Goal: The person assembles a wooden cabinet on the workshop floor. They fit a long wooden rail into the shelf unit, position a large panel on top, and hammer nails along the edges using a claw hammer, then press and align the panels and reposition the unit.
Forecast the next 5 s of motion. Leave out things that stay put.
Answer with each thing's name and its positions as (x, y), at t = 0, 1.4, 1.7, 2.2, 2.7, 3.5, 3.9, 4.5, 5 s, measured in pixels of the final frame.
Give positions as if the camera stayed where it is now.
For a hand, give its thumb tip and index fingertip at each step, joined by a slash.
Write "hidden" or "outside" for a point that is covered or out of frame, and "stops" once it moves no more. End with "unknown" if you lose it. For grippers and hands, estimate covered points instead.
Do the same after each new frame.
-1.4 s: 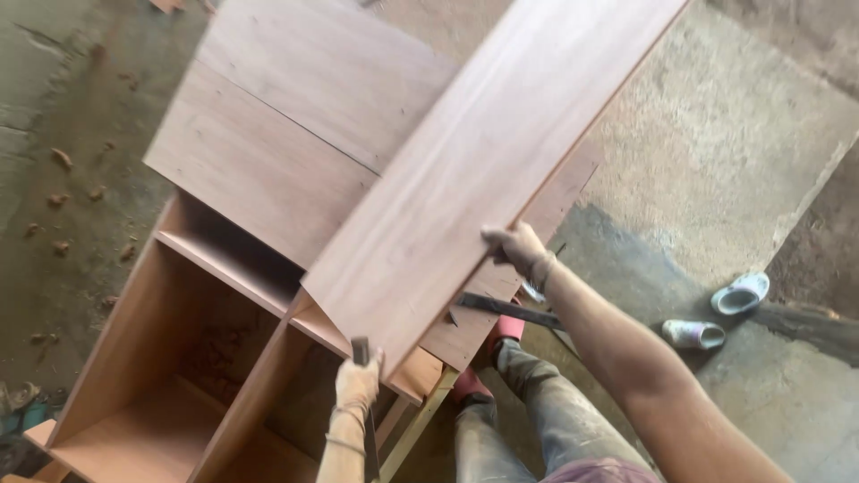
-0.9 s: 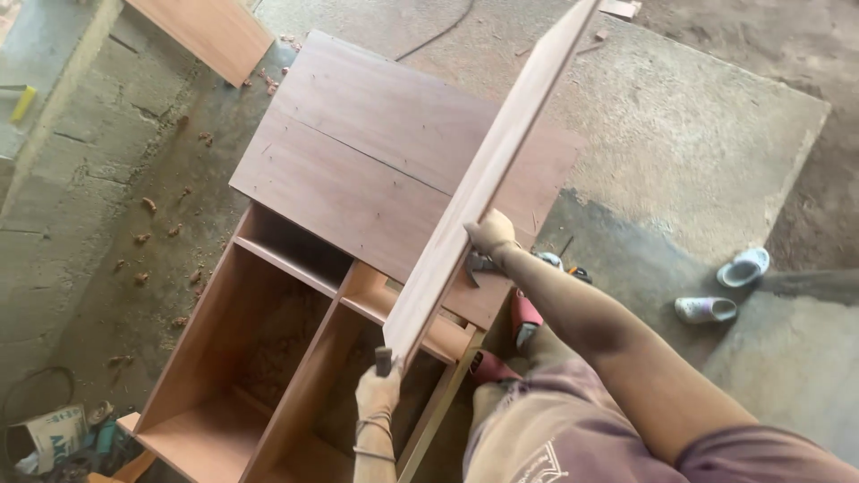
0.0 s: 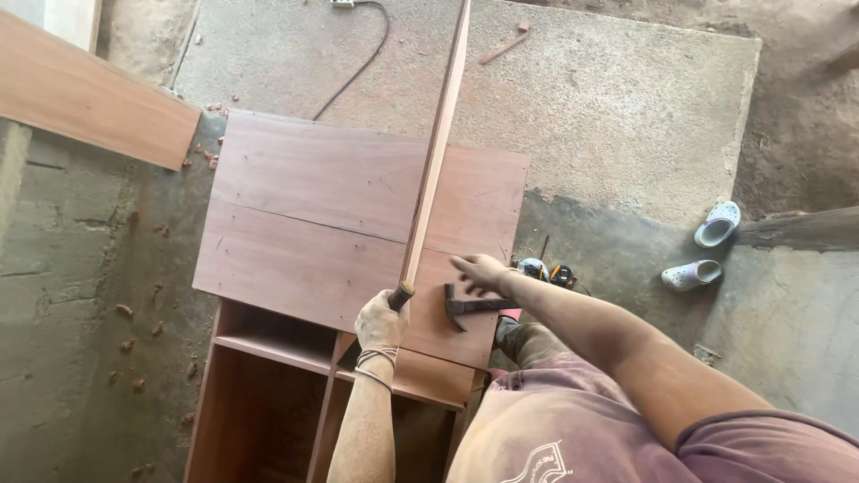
long loose wooden panel: (436, 141) (431, 300) (430, 298) (464, 263) (439, 302) (463, 292) (463, 285) (465, 287) (448, 267)
wood chisel: (399, 299) (318, 377) (315, 376) hidden hidden outside outside outside outside
left hand: (407, 296)/(398, 299) (341, 374)/(331, 384) (338, 374)/(327, 381) unknown
right hand: (450, 259)/(453, 264) (484, 277)/(481, 292) (486, 284)/(483, 294) (484, 295)/(475, 298) (466, 281)/(469, 288) (484, 240)/(485, 238) (488, 239)/(490, 236) (492, 241)/(500, 238) (477, 237)/(476, 238)

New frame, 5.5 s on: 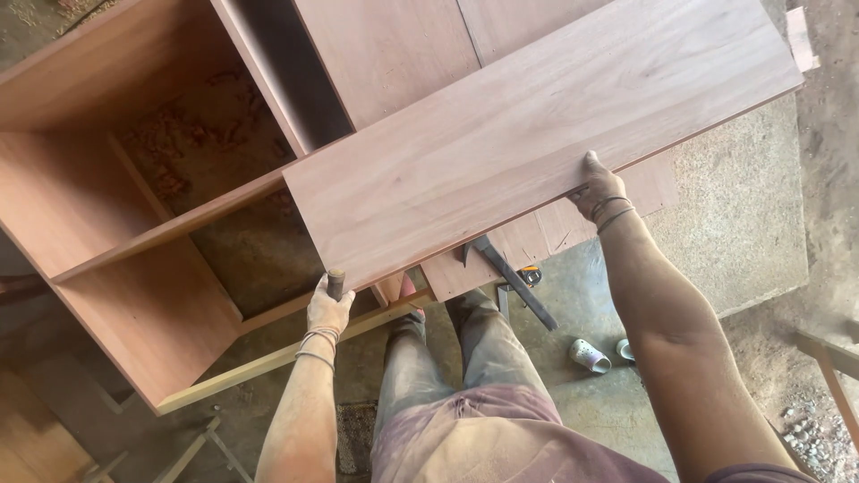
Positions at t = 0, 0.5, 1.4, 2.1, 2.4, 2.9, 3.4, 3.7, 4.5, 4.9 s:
long loose wooden panel: (544, 137) (573, 125) (545, 174) (461, 230) (465, 233) (491, 251) (512, 299) (512, 299) (512, 299) (586, 222)
wood chisel: (334, 295) (339, 306) (343, 287) (360, 245) (329, 262) (325, 292) (340, 327) (312, 379) (278, 360) (383, 307)
black claw hammer: (507, 275) (507, 275) (552, 330) (513, 434) (524, 473) (539, 476) (536, 466) (527, 451) (524, 442) (507, 472)
left hand: (352, 292)/(332, 273) (357, 278)/(338, 269) (361, 272)/(344, 266) (374, 258)/(354, 251) (357, 232)/(342, 230) (356, 263)/(335, 269) (351, 341)/(339, 333) (325, 396)/(318, 384) (326, 348)/(321, 335) (392, 329)/(377, 314)
right hand: (592, 150)/(581, 159) (580, 166)/(582, 190) (559, 346)/(567, 333) (506, 460)/(522, 460) outside outside outside (516, 466)/(523, 469) (508, 458)/(510, 459) outside

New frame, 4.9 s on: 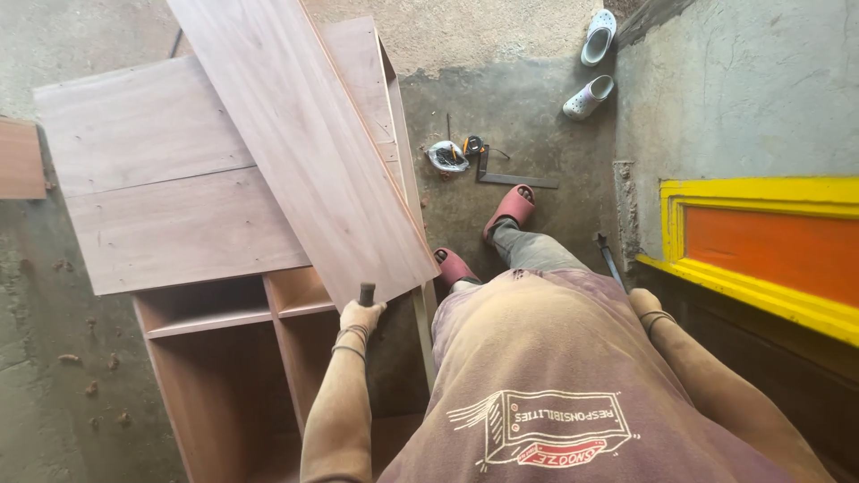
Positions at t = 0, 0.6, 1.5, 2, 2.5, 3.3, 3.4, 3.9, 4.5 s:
long loose wooden panel: (306, 134) (313, 140) (320, 176) (320, 176) (345, 150) (338, 181) (337, 183) (325, 169) (301, 178)
wood chisel: (365, 302) (348, 227) (351, 289) hidden hidden (372, 198) (388, 198) (428, 178) (513, 188)
black claw hammer: (613, 268) (658, 234) (560, 94) outside outside outside outside outside outside
left hand: (384, 303)/(372, 309) (374, 231)/(348, 240) (369, 286)/(360, 296) unknown
right hand: (616, 295)/(623, 300) (646, 245)/(655, 259) (542, 104)/(557, 98) outside outside outside outside outside outside

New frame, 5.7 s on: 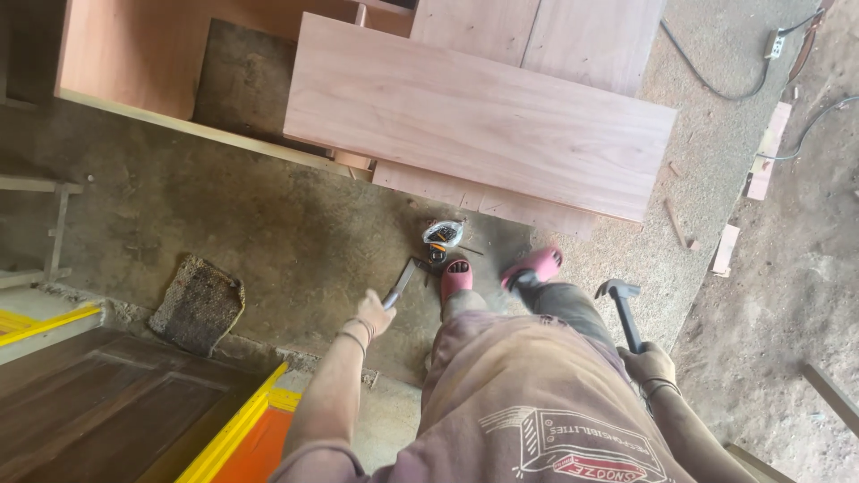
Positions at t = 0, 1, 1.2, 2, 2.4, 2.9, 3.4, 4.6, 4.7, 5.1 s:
long loose wooden panel: (476, 118) (476, 118) (476, 118) (476, 118) (476, 118) (476, 118) (476, 118) (498, 172) (503, 168) (496, 198)
wood chisel: (393, 295) (486, 91) (483, 97) (390, 375) (401, 315) (399, 279) (394, 291) stops
black claw hammer: (631, 333) (683, 230) (661, 191) (603, 241) (532, 329) (560, 334) hidden (622, 68) stops
left hand: (393, 309)/(377, 303) (513, 109)/(521, 108) (506, 111)/(517, 105) (420, 360)/(417, 342) (429, 317)/(433, 308) (432, 285)/(432, 280) (447, 289)/(442, 286) (612, 268)/(610, 282) (603, 272)/(598, 291) (554, 309)/(574, 307)
right hand: (616, 348)/(632, 353) (666, 256)/(682, 257) (650, 221)/(665, 216) (631, 264)/(632, 254) (575, 348)/(572, 337) (605, 366)/(604, 354) (596, 319)/(605, 311) (631, 174)/(643, 151) (630, 179)/(641, 161) (609, 217)/(615, 212)

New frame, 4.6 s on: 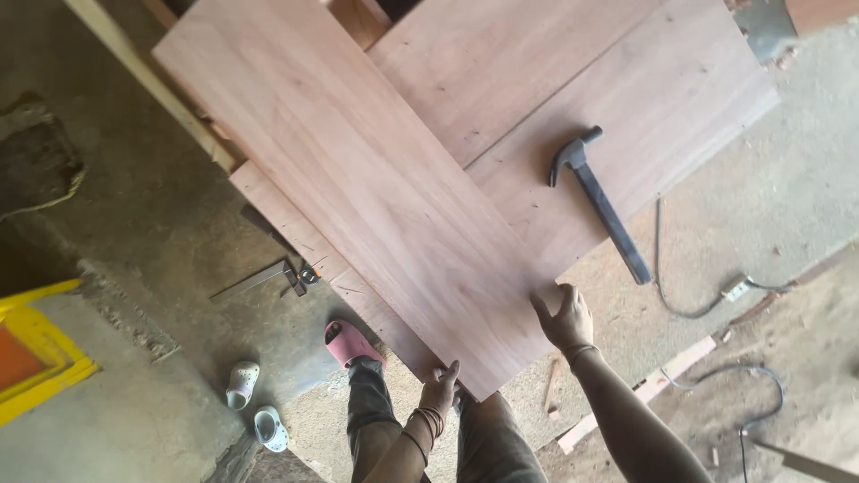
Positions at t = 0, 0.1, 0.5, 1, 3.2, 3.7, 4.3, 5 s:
long loose wooden panel: (362, 188) (370, 188) (340, 210) (283, 79) outside outside outside outside
left hand: (454, 361)/(447, 368) (445, 357)/(432, 368) (371, 358)/(394, 368) (273, 278)/(285, 303) outside outside outside outside
right hand: (534, 296)/(560, 285) (529, 300)/(552, 292) (486, 316)/(496, 316) (411, 278)/(423, 295) (305, 96)/(301, 113) (287, 92)/(282, 99) (307, 104)/(308, 110) (226, 137)/(232, 176)

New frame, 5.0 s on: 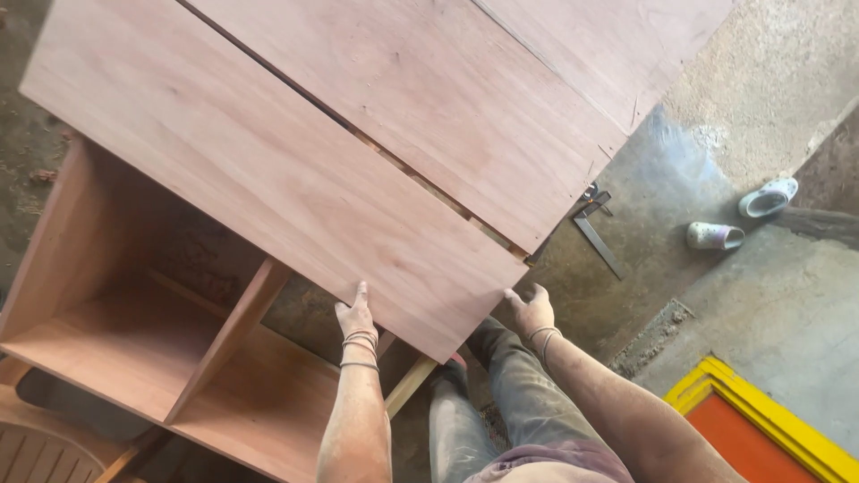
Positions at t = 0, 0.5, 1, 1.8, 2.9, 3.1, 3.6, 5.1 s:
long loose wooden panel: (275, 168) (289, 173) (297, 182) (305, 195) (315, 173) (323, 184) (320, 200) (378, 169)
left hand: (360, 280)/(351, 289) (373, 280)/(353, 284) (392, 278)/(342, 305) (437, 233)/(363, 183) (434, 219)/(364, 165) (432, 217)/(365, 152) (429, 218)/(355, 162) (456, 300)/(418, 263)
right hand: (506, 295)/(541, 283) (497, 293)/(499, 296) (485, 255)/(512, 266) (482, 257)/(515, 270) (454, 247)/(534, 260) (458, 256)/(536, 272) (460, 266)/(537, 279) (476, 310)/(476, 309)

